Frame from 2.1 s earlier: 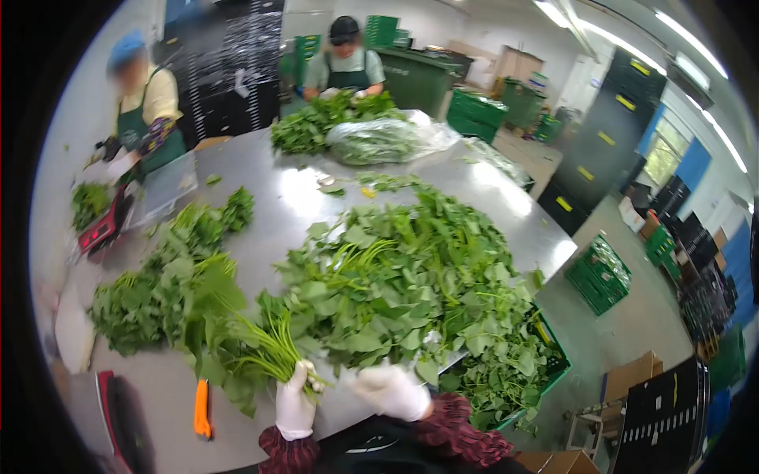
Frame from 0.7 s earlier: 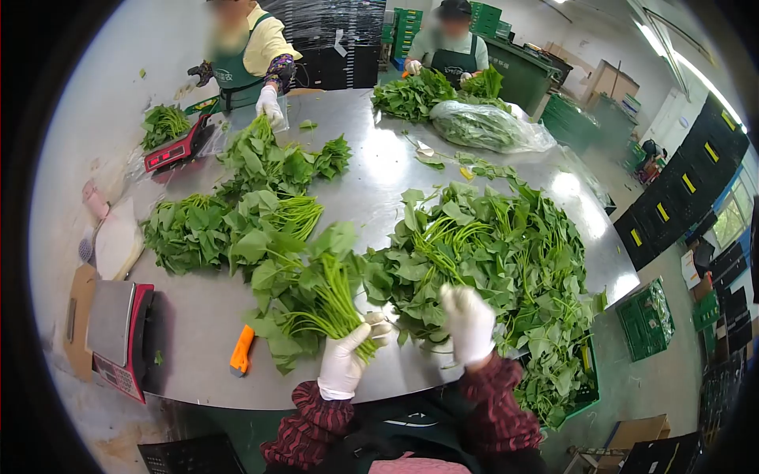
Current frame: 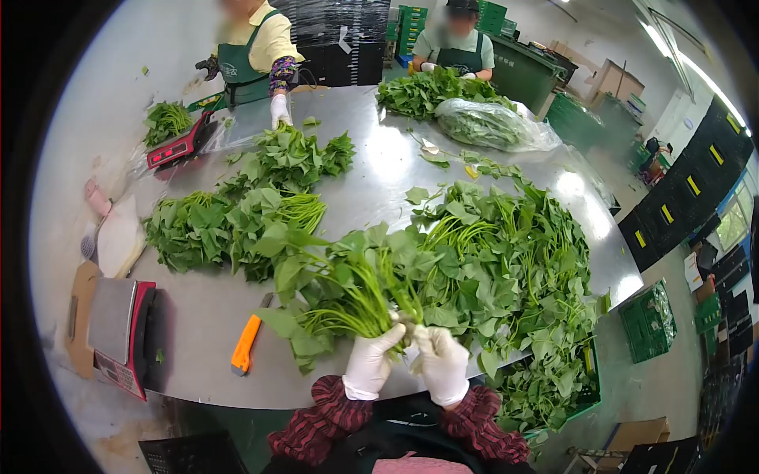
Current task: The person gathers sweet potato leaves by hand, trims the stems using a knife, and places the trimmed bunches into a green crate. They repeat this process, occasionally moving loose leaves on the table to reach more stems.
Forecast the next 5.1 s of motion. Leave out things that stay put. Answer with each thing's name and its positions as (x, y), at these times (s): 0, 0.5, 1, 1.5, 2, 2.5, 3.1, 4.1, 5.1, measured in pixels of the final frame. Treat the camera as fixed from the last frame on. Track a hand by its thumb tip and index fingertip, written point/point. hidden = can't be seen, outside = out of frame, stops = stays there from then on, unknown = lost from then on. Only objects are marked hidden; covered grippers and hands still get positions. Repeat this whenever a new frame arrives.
bunch of sweet potato leaves: (342, 290) (371, 285) (374, 293) (372, 302) (375, 292) (367, 297) (353, 301) (282, 283) (355, 286)
left hand: (399, 328)/(396, 317) (417, 350)/(412, 337) (424, 353)/(416, 339) (423, 354)/(415, 338) (420, 353)/(414, 344) (405, 345)/(395, 333) (401, 352)/(401, 336) (337, 319)/(334, 306) (384, 322)/(391, 317)
right hand: (419, 330)/(419, 338) (411, 324)/(427, 314) (433, 322)/(441, 329) (436, 334)/(440, 331) (482, 307)/(521, 269) (404, 377)/(400, 378) (406, 364)/(408, 359) (437, 218)/(445, 230) (409, 348)/(409, 347)

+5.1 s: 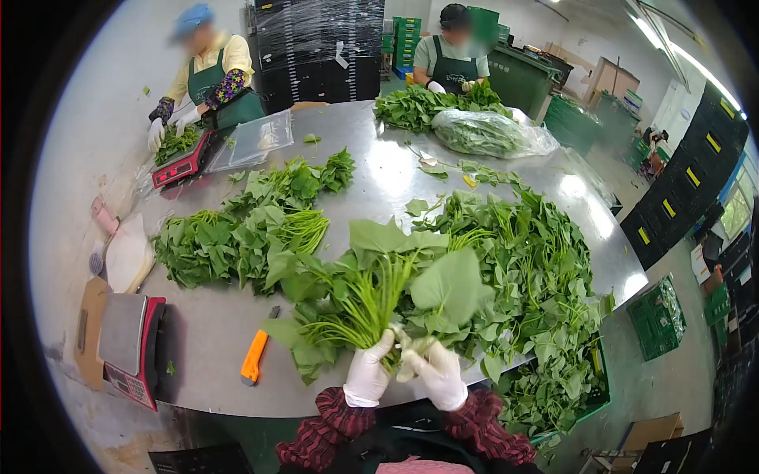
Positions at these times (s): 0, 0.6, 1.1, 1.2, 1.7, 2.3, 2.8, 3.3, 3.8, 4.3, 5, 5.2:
bunch of sweet potato leaves: (356, 296) (327, 295) (330, 290) (334, 283) (330, 272) (310, 293) (365, 267) (390, 297) (319, 283) (344, 318) (365, 321) (367, 323)
left hand: (384, 330)/(391, 325) (369, 326)/(373, 315) (366, 321)/(363, 313) (373, 316)/(368, 307) (374, 311)/(369, 301) (346, 325)/(343, 317) (395, 307)/(397, 296) (403, 339)/(409, 332) (374, 322)/(379, 323) (303, 329)/(301, 328) (406, 356)/(414, 342) (403, 354)/(415, 344)
right hand: (409, 354)/(409, 353) (474, 277)/(484, 288) (493, 248)/(485, 264) (482, 259)/(481, 272) (501, 245)/(502, 256) (403, 249)/(406, 249) (424, 302)/(422, 309) (415, 338)/(418, 349) (573, 321)/(576, 334) (535, 318)/(522, 343) (380, 383)/(409, 342) (386, 382)/(412, 343)

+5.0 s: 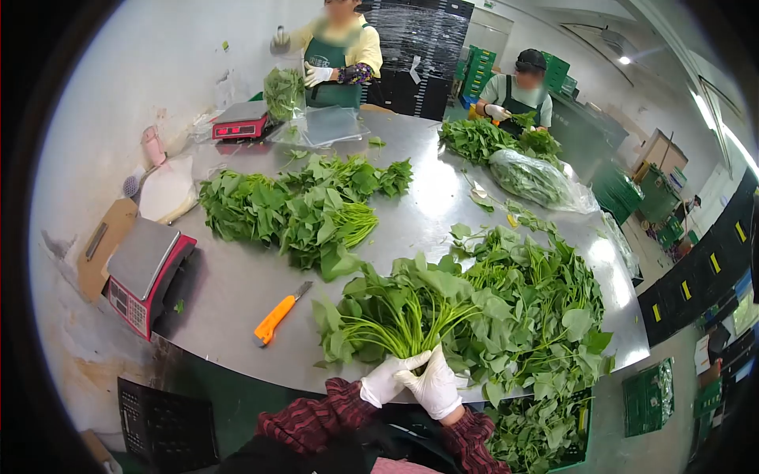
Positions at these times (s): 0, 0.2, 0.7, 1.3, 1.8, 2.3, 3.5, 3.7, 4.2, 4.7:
bunch of sweet potato leaves: (397, 314) (398, 317) (419, 305) (261, 375) (273, 386) (310, 386) (502, 441) (501, 445) (499, 445) (487, 427)
orange utility knife: (279, 315) (279, 315) (279, 315) (279, 315) (277, 313) (373, 318) (546, 447) (545, 436) (544, 439) (543, 427)
left hand: (427, 354)/(436, 345) (424, 352)/(434, 348) (420, 397)/(424, 374) (302, 396)/(328, 368) (282, 374)/(283, 365) (331, 365)/(331, 359) (532, 428)/(533, 422) (531, 430)/(533, 421) (526, 426)/(534, 416) (514, 423)/(529, 408)
right hand: (394, 374)/(430, 344) (400, 374)/(432, 346) (428, 353)/(445, 342) (314, 416)/(331, 401) (270, 301)/(293, 319) (365, 323)/(371, 322) (541, 441)/(554, 431) (541, 432)/(547, 428) (542, 433)/(543, 433) (533, 422)/(537, 419)

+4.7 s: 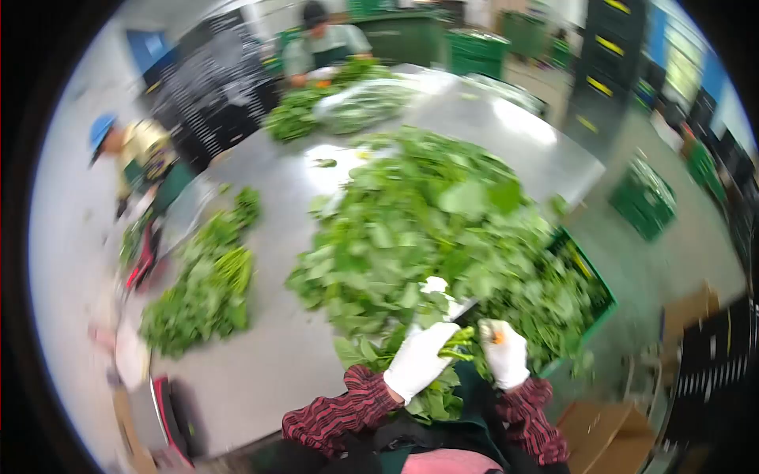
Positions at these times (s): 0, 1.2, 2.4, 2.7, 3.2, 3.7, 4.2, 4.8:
bunch of sweet potato leaves: (415, 373) (199, 337) (198, 322) (165, 366) (226, 390) (254, 397) (158, 256) (209, 226)
orange utility knife: (493, 332) (301, 337) stops
left hand: (447, 351)/(450, 327) (187, 310)/(181, 304) (183, 300)/(180, 295) (172, 339)/(157, 320) (230, 373)/(203, 341) (250, 390)/(230, 364) (154, 257)/(143, 231) (205, 216)/(193, 207)
right hand: (483, 330)/(486, 324) (208, 296)/(196, 284) (216, 287)/(221, 287) (191, 321)/(191, 286) (209, 350)/(222, 356) (214, 345)/(226, 353) (286, 349)/(287, 338) (316, 358)/(311, 360)

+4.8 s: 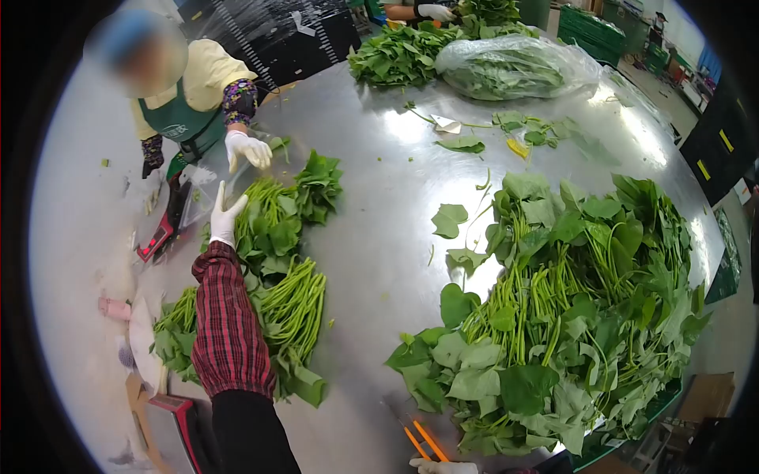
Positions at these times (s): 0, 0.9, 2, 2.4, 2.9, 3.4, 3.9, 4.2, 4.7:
orange utility knife: (421, 438) (416, 432) (347, 438) stops
bunch of sweet potato leaves: hidden hidden hidden hidden hidden (699, 264) (678, 246) (695, 245) (739, 266)
left hand: (243, 198)/(224, 180) outside/(456, 471) (562, 423)/(580, 403) (565, 423)/(580, 405) (557, 418)/(575, 401) (531, 402)/(551, 388) (525, 402)/(551, 388) (522, 395)/(547, 380) (529, 379)/(552, 363)
right hand: (427, 470)/(415, 465) outside (636, 408)/(635, 414) (681, 392)/(714, 372) (659, 404)/(675, 395) (687, 339)/(686, 340) (665, 281)/(665, 284) (685, 279)/(674, 273) (723, 291)/(719, 279)

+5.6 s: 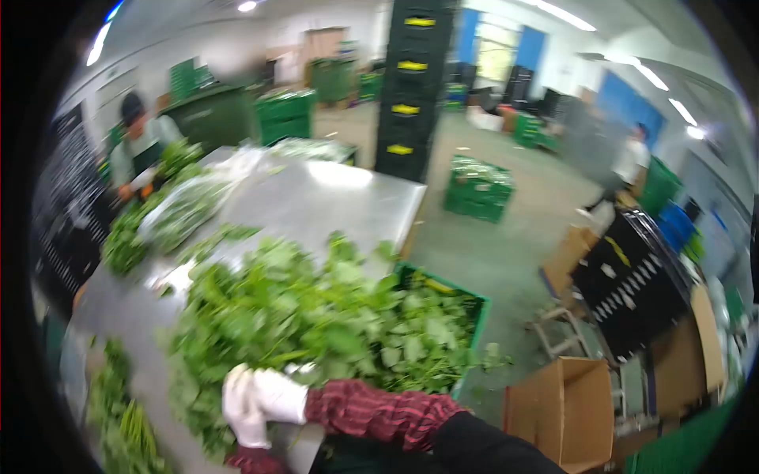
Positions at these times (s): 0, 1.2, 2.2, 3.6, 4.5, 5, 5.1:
bunch of sweet potato leaves: (285, 318) (263, 312) (276, 311) (202, 292) (188, 325) (189, 344) (199, 339)
small sweet potato leaf sprig: hidden (337, 254) (337, 254) (355, 253) (331, 312) (324, 337) (317, 338)
left hand: (249, 389)/(247, 376) (270, 364)/(276, 349) (258, 364)/(265, 351) (233, 354)/(239, 349) (215, 372)/(187, 355) (221, 379)/(197, 368) (237, 373)/(210, 350)
right hand: (253, 405)/(251, 392) (303, 338)/(313, 329) (352, 323)/(359, 314) (362, 269)/(367, 271) (325, 345)/(325, 341) (333, 362)/(331, 361) (330, 362)/(329, 362)

